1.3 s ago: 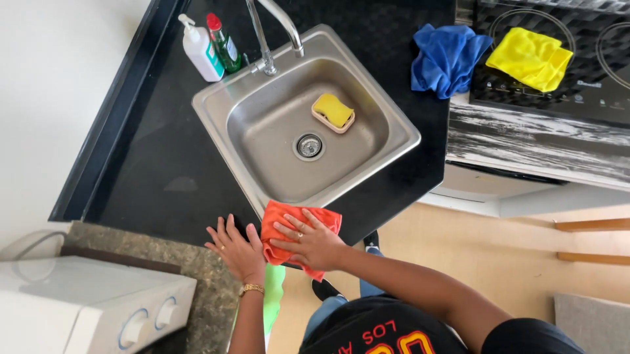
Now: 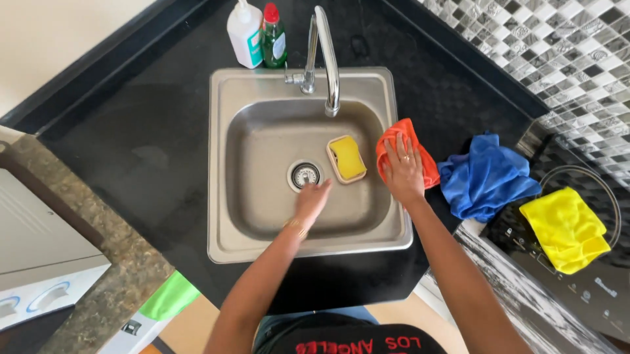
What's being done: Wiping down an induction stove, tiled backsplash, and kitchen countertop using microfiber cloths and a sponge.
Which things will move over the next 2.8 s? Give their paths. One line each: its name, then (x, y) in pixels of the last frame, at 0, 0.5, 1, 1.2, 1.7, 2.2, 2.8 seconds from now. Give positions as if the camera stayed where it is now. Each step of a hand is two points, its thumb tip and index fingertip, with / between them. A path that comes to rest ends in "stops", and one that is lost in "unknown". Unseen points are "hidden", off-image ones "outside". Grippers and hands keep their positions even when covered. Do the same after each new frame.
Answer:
orange microfiber cloth: (408, 155) (409, 172) (386, 90) (352, 86) (381, 120) (374, 211) (261, 232)
yellow sponge in pink dish: (346, 159) (350, 151) (319, 173) (302, 177) (273, 187) (239, 199) (185, 167)
left hand: (332, 183)/(322, 191) (359, 158)/(347, 167) (322, 182)/(308, 185) (303, 189)/(290, 190) (274, 196)/(260, 200) (237, 212)/(227, 213) (178, 181)/(176, 186)
right hand: (384, 166)/(384, 144) (387, 176)/(392, 149) (363, 86)/(372, 67) (329, 93)/(331, 66) (369, 135)/(357, 125) (364, 226)/(366, 226) (255, 217)/(256, 226)

